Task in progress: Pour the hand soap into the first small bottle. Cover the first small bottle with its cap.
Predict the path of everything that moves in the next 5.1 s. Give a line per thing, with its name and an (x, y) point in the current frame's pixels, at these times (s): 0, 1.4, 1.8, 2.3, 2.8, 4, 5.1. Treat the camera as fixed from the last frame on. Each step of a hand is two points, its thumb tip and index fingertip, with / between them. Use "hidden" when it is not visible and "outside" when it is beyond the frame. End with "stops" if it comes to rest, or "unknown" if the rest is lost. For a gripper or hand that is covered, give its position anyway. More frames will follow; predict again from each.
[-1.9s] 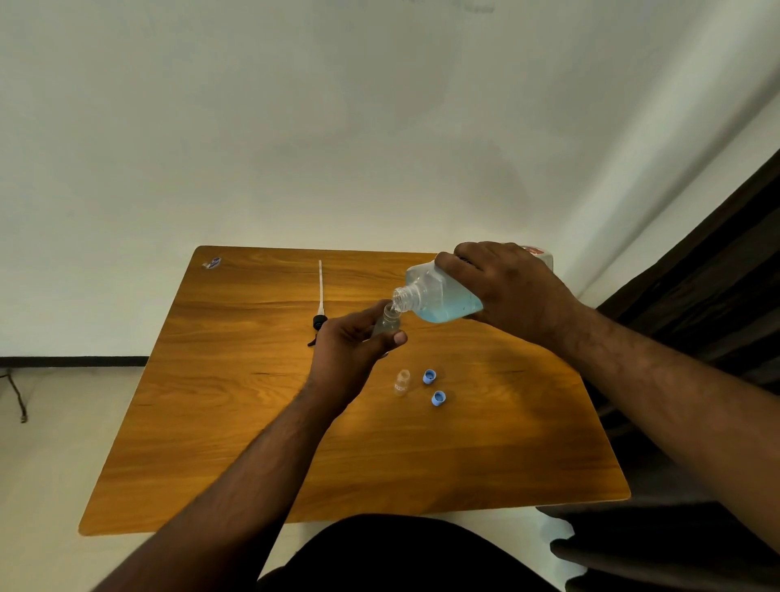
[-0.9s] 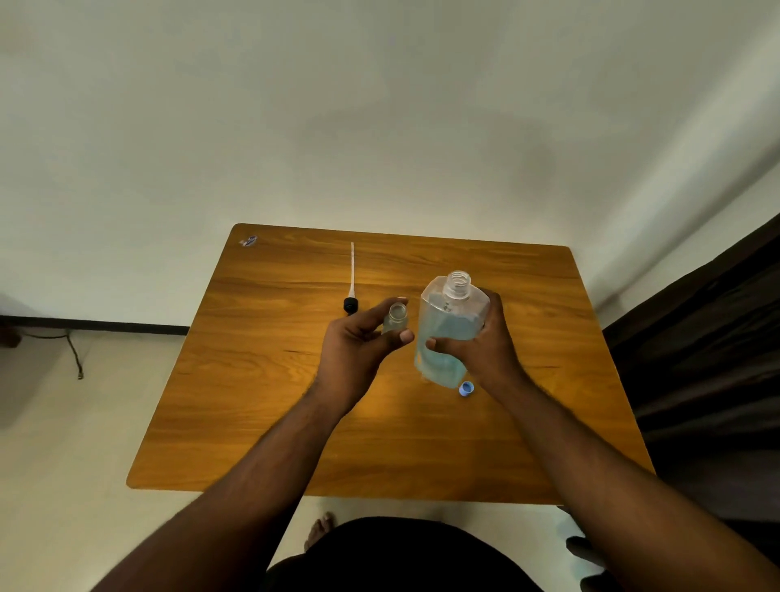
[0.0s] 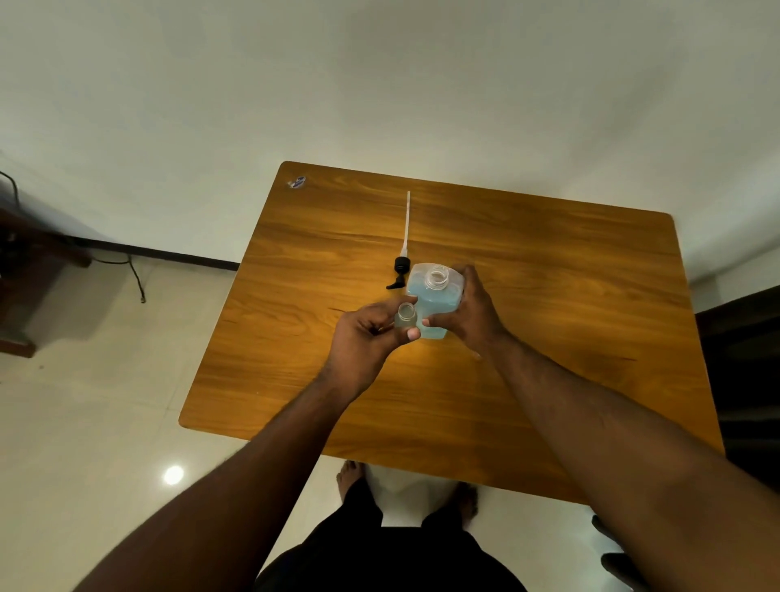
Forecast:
small clear bottle: (406, 316) (493, 363) (501, 356) (524, 341) (520, 341) (534, 326) (542, 302)
small blue cap: hidden (525, 376) (575, 344) (581, 337) (556, 339) (576, 322) (574, 289)
left hand: (413, 331)/(412, 305) (510, 378)/(505, 352) (517, 373)/(517, 354) (546, 366)/(547, 327) (545, 365)/(537, 325) (557, 345)/(554, 305) (562, 318)/(571, 299)
right hand: (423, 323)/(446, 274) (519, 382)/(522, 363) (561, 350)/(573, 333) (569, 351)/(566, 315) (557, 343)/(535, 321) (572, 326)/(554, 291) (560, 297)/(572, 282)

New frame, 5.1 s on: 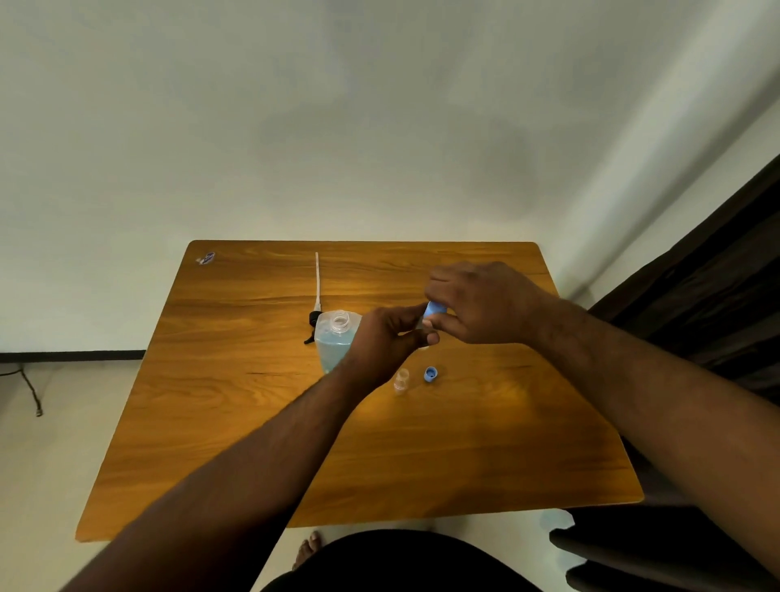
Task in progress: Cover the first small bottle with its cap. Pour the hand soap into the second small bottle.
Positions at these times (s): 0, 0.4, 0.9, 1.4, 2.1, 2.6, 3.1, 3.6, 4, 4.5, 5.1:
large clear bottle of blue soap: (338, 341) (338, 341) (338, 341) (338, 341) (338, 341) (347, 345) (342, 352) (424, 334) (470, 309) (474, 297) (478, 283)
small clear bottle: (424, 326) (420, 337) (452, 347) (455, 364) stops
small clear bottle: (401, 381) (401, 381) (401, 381) (401, 381) (397, 384) (309, 391) (285, 378) (346, 337) (391, 324) (394, 320) (390, 316)
small blue cap: (434, 309) (430, 316) (458, 333) (459, 352) stops
left hand: (435, 335)/(440, 318) (428, 341)/(430, 327) (434, 369)/(420, 324) (409, 400)/(390, 360) (409, 388)/(396, 371) (323, 398)/(319, 374) (293, 386)/(289, 365) (356, 351)/(350, 328) (403, 344)/(395, 301) (404, 341)/(395, 290) (400, 337)/(393, 286)
right hand: (424, 317)/(434, 304) (422, 323)/(438, 320) (454, 333)/(461, 328) (460, 357)/(462, 358) (450, 355)/(450, 326) (354, 374)/(368, 308) (325, 361)/(354, 320) (399, 344)/(434, 275) (458, 346)/(461, 269) (458, 334)/(445, 261) (465, 324)/(441, 254)

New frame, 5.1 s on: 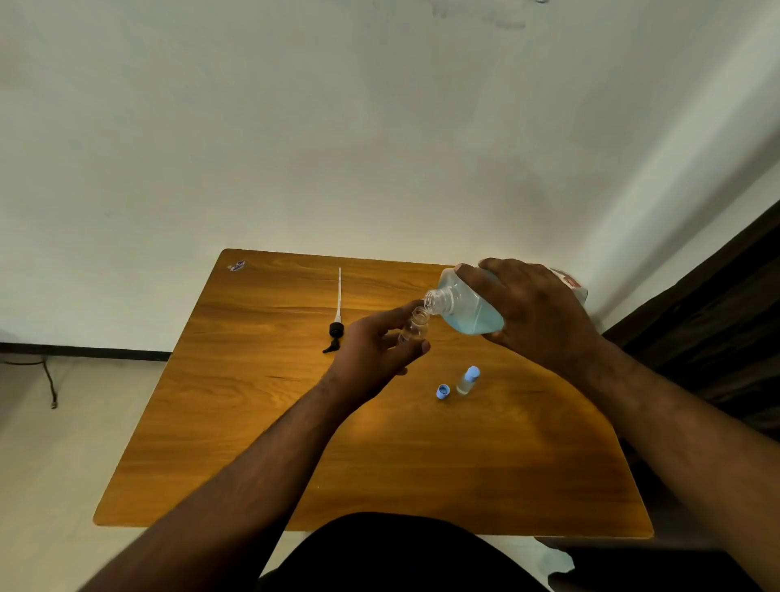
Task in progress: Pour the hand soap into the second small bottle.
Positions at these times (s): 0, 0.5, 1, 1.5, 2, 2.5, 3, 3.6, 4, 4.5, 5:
large clear bottle of blue soap: (500, 299) (502, 288) (504, 286) (507, 287) stops

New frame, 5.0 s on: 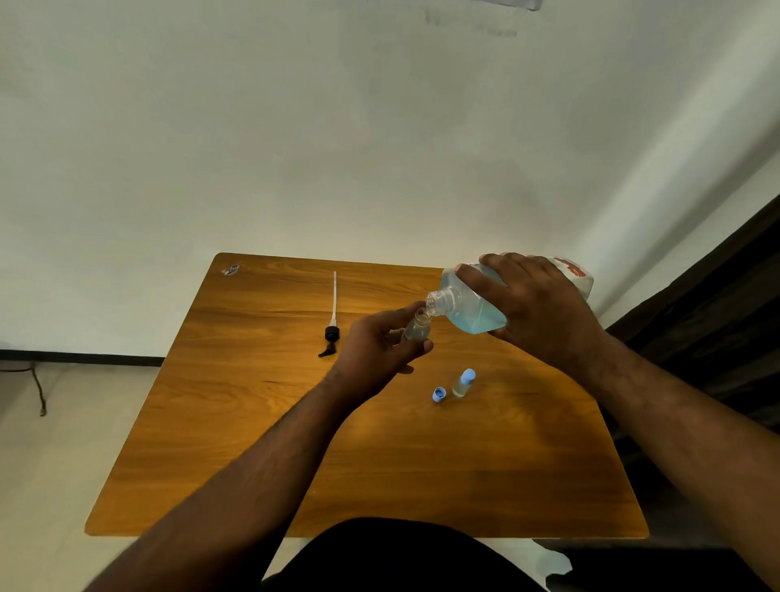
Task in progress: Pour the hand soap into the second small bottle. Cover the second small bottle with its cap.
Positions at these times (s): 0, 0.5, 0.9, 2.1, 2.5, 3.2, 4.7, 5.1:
large clear bottle of blue soap: (505, 294) (495, 303) (462, 314) (372, 346) stops
small clear bottle: (417, 327) (415, 328) (403, 337) (364, 368) (381, 380) (401, 370) (437, 357) (445, 360)
small blue cap: (439, 394) (439, 394) (439, 394) (439, 394) (439, 380) (439, 338) (453, 343) (457, 348)
left hand: (429, 344)/(423, 300) (427, 345)/(421, 300) (413, 353)/(410, 313) (372, 382)/(372, 361) (390, 391)/(388, 368) (410, 385)/(410, 350) (446, 372)/(451, 346) (452, 377)/(458, 346)
right hand: (490, 333)/(465, 267) (479, 336)/(465, 271) (440, 342)/(462, 271) (400, 379)/(401, 316) (432, 391)/(428, 389) (433, 351)/(440, 325) (433, 321)/(478, 334) (437, 319)/(482, 327)

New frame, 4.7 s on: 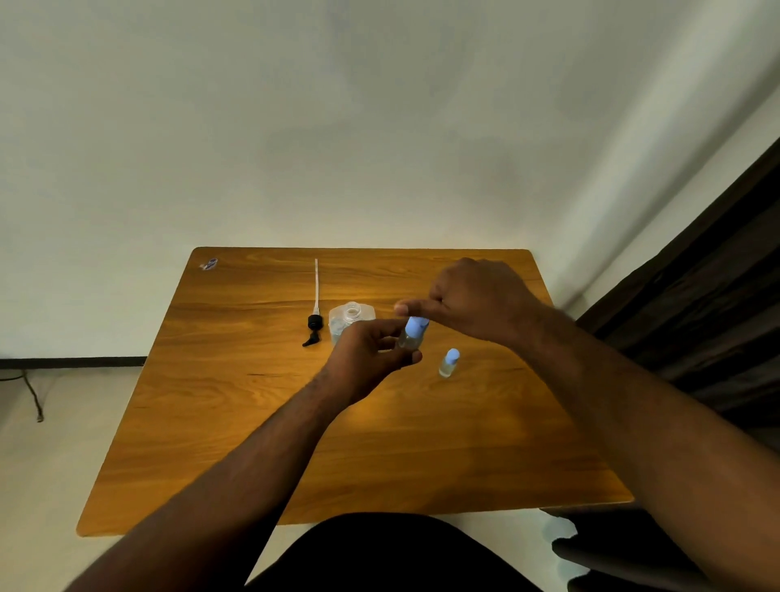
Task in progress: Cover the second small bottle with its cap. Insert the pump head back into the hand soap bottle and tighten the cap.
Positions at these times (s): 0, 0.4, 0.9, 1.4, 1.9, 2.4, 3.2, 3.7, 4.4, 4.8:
small clear bottle: (447, 366) (447, 366) (447, 366) (447, 366) (447, 366) (464, 332) (488, 285) stops
small clear bottle: (409, 341) (418, 343) (414, 355) (413, 335) (416, 347) (438, 320) (461, 284) stops
small blue cap: (452, 355) (452, 355) (452, 355) (452, 355) (452, 355) (468, 323) (492, 275) stops
small blue cap: (417, 326) (425, 330) (420, 342) (416, 322) (418, 337) (439, 310) (464, 273) stops
left hand: (420, 355)/(423, 329) (427, 359)/(430, 328) (426, 367)/(422, 360) (427, 346)/(419, 327) (424, 358)/(415, 341) (444, 329)/(440, 315) (463, 293)/(455, 282) (461, 321)/(441, 304) (291, 321)/(287, 304) (293, 348)/(285, 332)
right hand: (399, 304)/(449, 315) (403, 303)/(452, 308) (419, 345)/(421, 337) (422, 328)/(434, 308) (443, 384)/(460, 349) (456, 336)/(462, 320) (479, 295)/(487, 280) (472, 336)/(475, 325) (345, 300)/(328, 293) (328, 318)/(303, 318)

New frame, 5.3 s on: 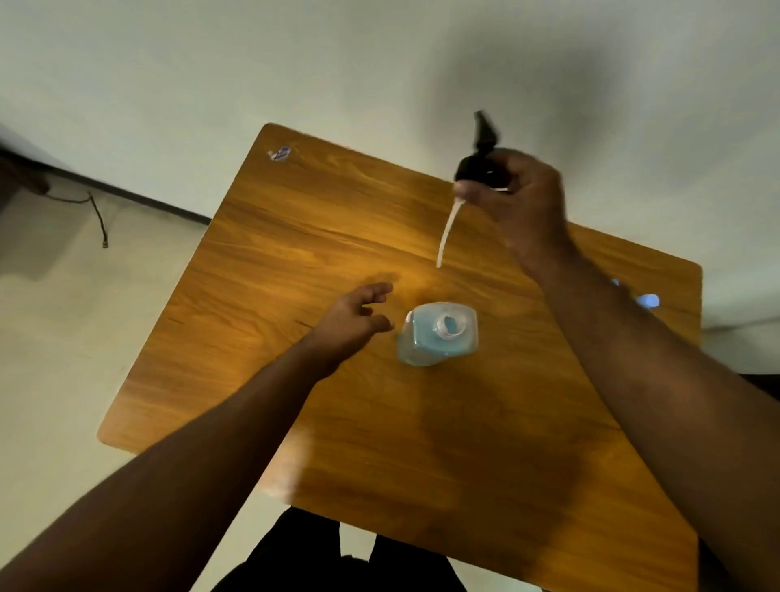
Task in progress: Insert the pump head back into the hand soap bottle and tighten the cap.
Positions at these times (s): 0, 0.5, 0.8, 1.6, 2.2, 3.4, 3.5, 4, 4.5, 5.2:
black pump head with tube: (479, 175) (744, 168) (615, 255) (471, 312) (462, 319) stops
left hand: (393, 321)/(391, 283) (461, 354)/(441, 274) (453, 357)/(439, 292) (454, 354)/(435, 292) (452, 355)/(435, 293) (453, 356)/(442, 299) (453, 358)/(443, 303) (450, 356)/(435, 290) (451, 362)/(451, 305) (448, 355)/(439, 293)
right hand: (454, 185)/(471, 157) (735, 186)/(772, 102) (599, 274)/(624, 206) (462, 335)/(461, 302) (440, 345)/(456, 306) (433, 334)/(467, 312) (436, 339)/(460, 285) (453, 344)/(448, 292) (445, 341)/(457, 305) (436, 327)/(458, 305)

